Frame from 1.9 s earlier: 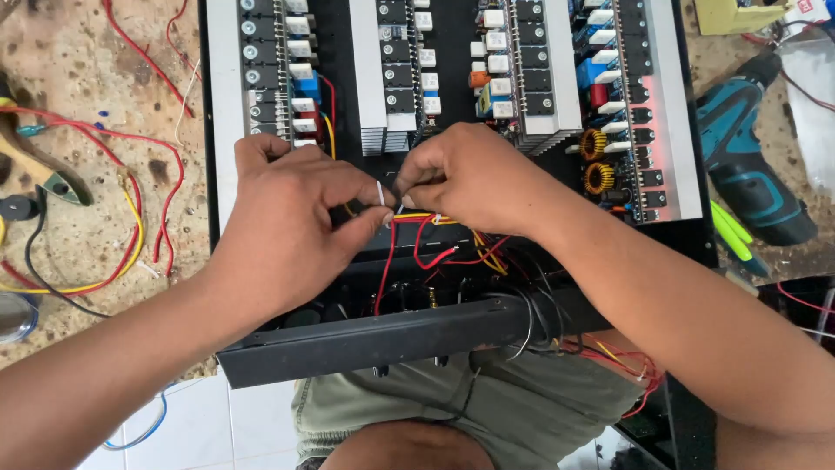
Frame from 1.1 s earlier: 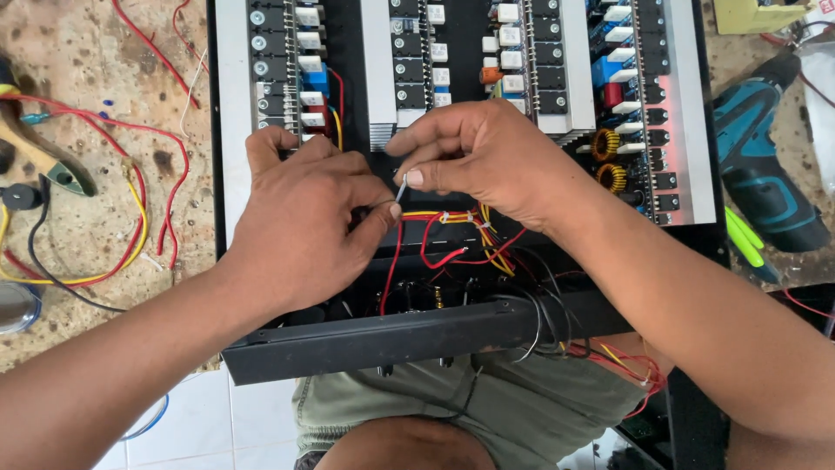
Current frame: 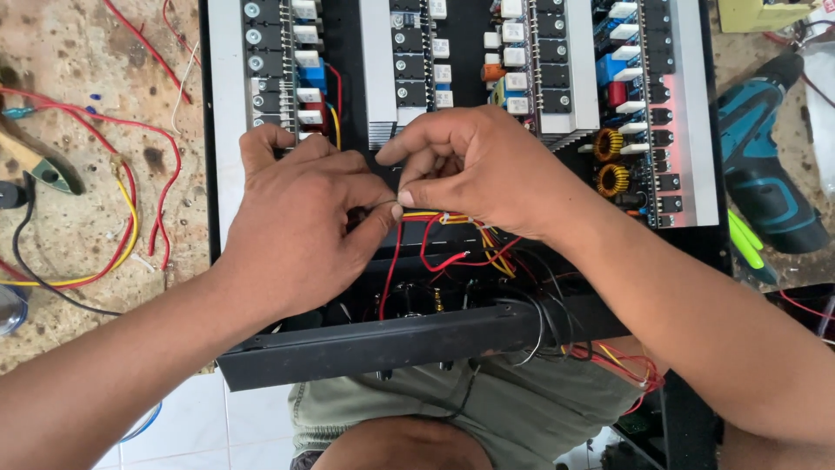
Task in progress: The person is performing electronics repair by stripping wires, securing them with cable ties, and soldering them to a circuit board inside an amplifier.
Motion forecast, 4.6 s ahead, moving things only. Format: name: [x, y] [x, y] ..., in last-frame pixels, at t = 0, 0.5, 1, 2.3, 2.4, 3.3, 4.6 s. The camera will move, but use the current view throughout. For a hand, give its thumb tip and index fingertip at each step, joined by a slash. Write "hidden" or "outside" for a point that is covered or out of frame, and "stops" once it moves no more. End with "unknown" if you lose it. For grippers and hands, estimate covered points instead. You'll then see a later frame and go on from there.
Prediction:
white cable tie: [399, 204] [402, 205] [403, 207] [403, 178] [404, 178] [406, 175] [414, 177]
left hand: [390, 210]/[376, 236] [399, 206]/[394, 210] [400, 211]/[395, 220] [396, 207]/[371, 225] [391, 214]/[372, 223] [341, 211]/[389, 215] [378, 214]/[373, 227]
right hand: [398, 197]/[379, 163] [403, 191]/[386, 150] [410, 190]/[390, 164] [412, 149]/[403, 138] [421, 150]/[418, 146] [423, 123]/[410, 112] [386, 169]/[391, 198]

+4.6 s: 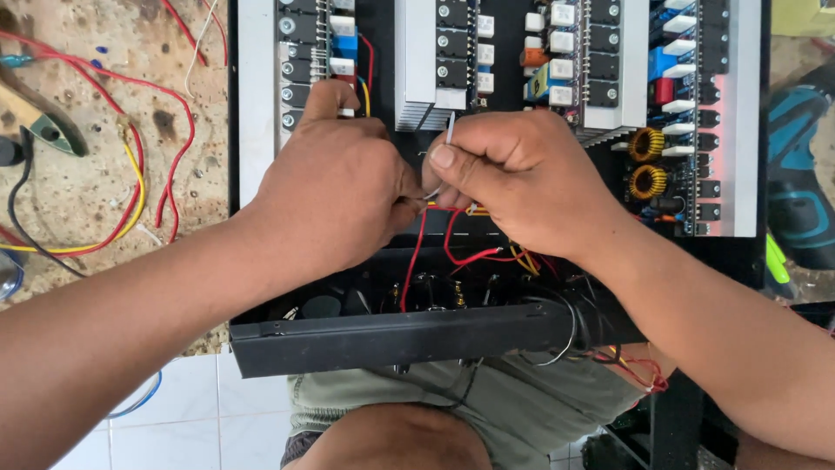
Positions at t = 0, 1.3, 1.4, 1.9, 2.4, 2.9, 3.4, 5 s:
white cable tie: [444, 163] hidden hidden [454, 176] [459, 168] [459, 168] [459, 168] [449, 196]
left hand: [408, 201]/[401, 214] [404, 204]/[373, 218] [399, 203]/[378, 219] [403, 204]/[416, 211] [404, 283]/[378, 289] [381, 290]/[410, 255] [401, 291]/[417, 259] [362, 334]/[376, 320]
right hand: [432, 154]/[430, 186] [418, 169]/[445, 218] [413, 167]/[458, 210] [500, 128]/[445, 159] [480, 205]/[463, 188] [425, 224]/[449, 220] [422, 240]/[453, 224] [420, 230]/[424, 215]

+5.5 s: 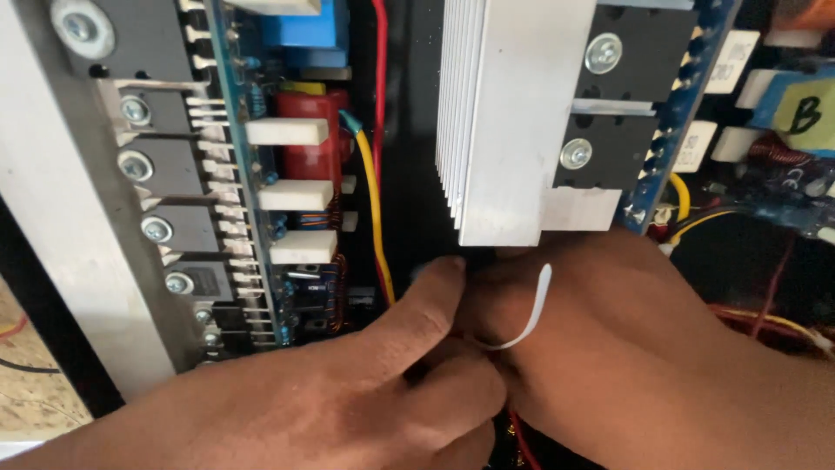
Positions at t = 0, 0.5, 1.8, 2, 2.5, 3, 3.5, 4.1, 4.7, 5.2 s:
white cable tie: [530, 326] [516, 325] [559, 378] [565, 404] [556, 397] [556, 371] [563, 388] [597, 407] outside [575, 406]
left hand: [437, 364]/[421, 352] [440, 383]/[426, 405] [437, 411]/[400, 405] [425, 405]/[401, 388] [441, 426]/[428, 423] [441, 418]/[426, 405] [442, 428]/[423, 409] [446, 429]/[385, 450] [421, 466]/outside [442, 433]/[395, 423]
right hand: [486, 354]/[442, 327] [489, 346]/[462, 318] [470, 350]/[490, 350] [484, 350]/[494, 351] [488, 342]/[501, 355] [488, 343]/[501, 355] [478, 343]/[513, 357] [484, 326]/[508, 346] [478, 345]/[516, 342] [475, 352]/[507, 342]

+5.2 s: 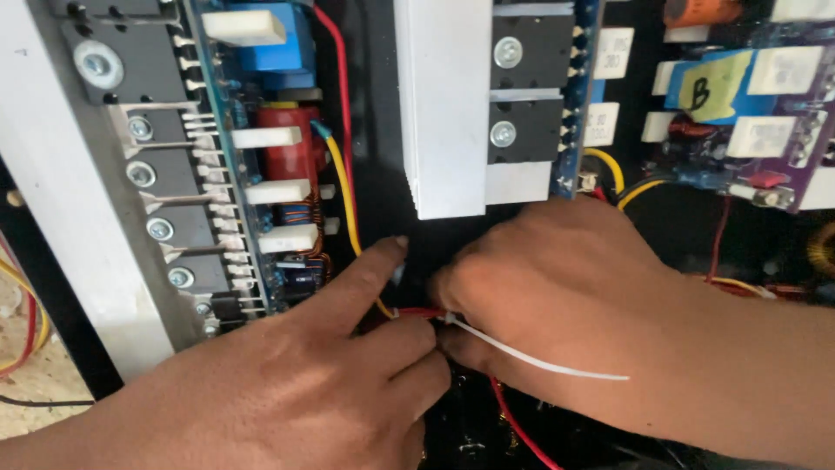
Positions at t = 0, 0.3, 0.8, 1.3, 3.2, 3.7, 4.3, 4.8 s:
white cable tie: [535, 362] [554, 348] [546, 344] [538, 327] [502, 311] stops
green-handled wire cutters: hidden hidden hidden hidden outside outside outside [592, 344]
red wire lead: hidden hidden hidden hidden [437, 356] [456, 411] [444, 408] [443, 412]
left hand: [423, 402]/[382, 403] [402, 359]/[400, 354] [403, 372]/[392, 378] [389, 406]/[372, 414] [410, 469]/[417, 450] outside outside outside
right hand: [453, 337]/[482, 326] [453, 332]/[454, 328] [454, 329]/[456, 333] [541, 431]/[491, 317] outside outside outside outside

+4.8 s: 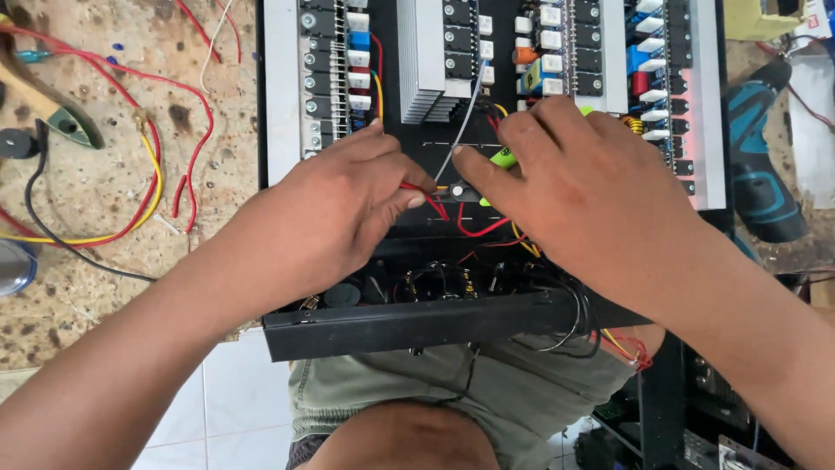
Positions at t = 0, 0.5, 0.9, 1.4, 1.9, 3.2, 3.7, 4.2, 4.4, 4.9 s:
white cable tie: [465, 124] [465, 124] [465, 124] [465, 124] [465, 124] [452, 128] [27, 354] hidden hidden hidden
green-handled wire cutters: [502, 167] [477, 185] [521, 186] [583, 187] [524, 184] [466, 185] [583, 159] [599, 253] [608, 304] [432, 250]
red wire lead: [433, 202] [435, 205] [445, 222] stops
short red wire piece: [410, 187] [417, 193] [337, 195] [236, 198] [135, 201] stops
left hand: [420, 199]/[425, 198] [427, 199]/[403, 212] [421, 190]/[444, 171] [108, 190]/[87, 126] [386, 201]/[387, 140] [462, 135]/[430, 163] [338, 324]/[356, 334] [203, 329]/[217, 326] [264, 383]/[275, 373] [321, 412]/[341, 375]
right hand: [537, 160]/[481, 151] [493, 122]/[496, 140] [493, 129]/[501, 152] [538, 186]/[544, 167] [545, 198]/[524, 149] [512, 163]/[491, 162] [583, 168]/[577, 134] unknown

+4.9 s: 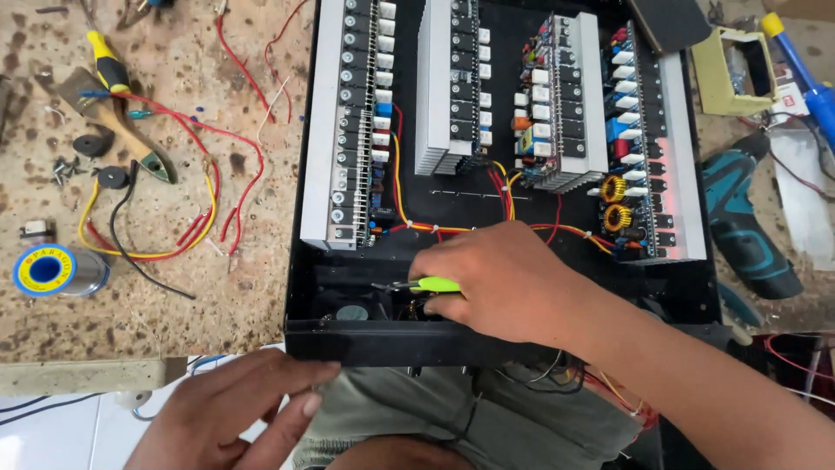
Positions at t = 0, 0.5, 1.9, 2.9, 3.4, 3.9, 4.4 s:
green-handled wire cutters: [428, 285] [482, 211] [495, 218] [500, 227] [494, 204] [488, 213] [504, 219]
red wire lead: [440, 236] [440, 236] [459, 214] [462, 215] [459, 216] [460, 213] [467, 212]
left hand: [316, 405]/[336, 378] [427, 271]/[434, 248] [463, 217]/[467, 238] [471, 222]/[461, 234] [458, 218]/[460, 236] [456, 214]/[457, 240] [471, 221]/[452, 249]
right hand: [434, 303]/[423, 282] [452, 234]/[466, 207] [512, 236]/[473, 191] [497, 238]/[481, 214] [509, 190]/[486, 178] [503, 211]/[473, 174] [508, 233]/[468, 189]

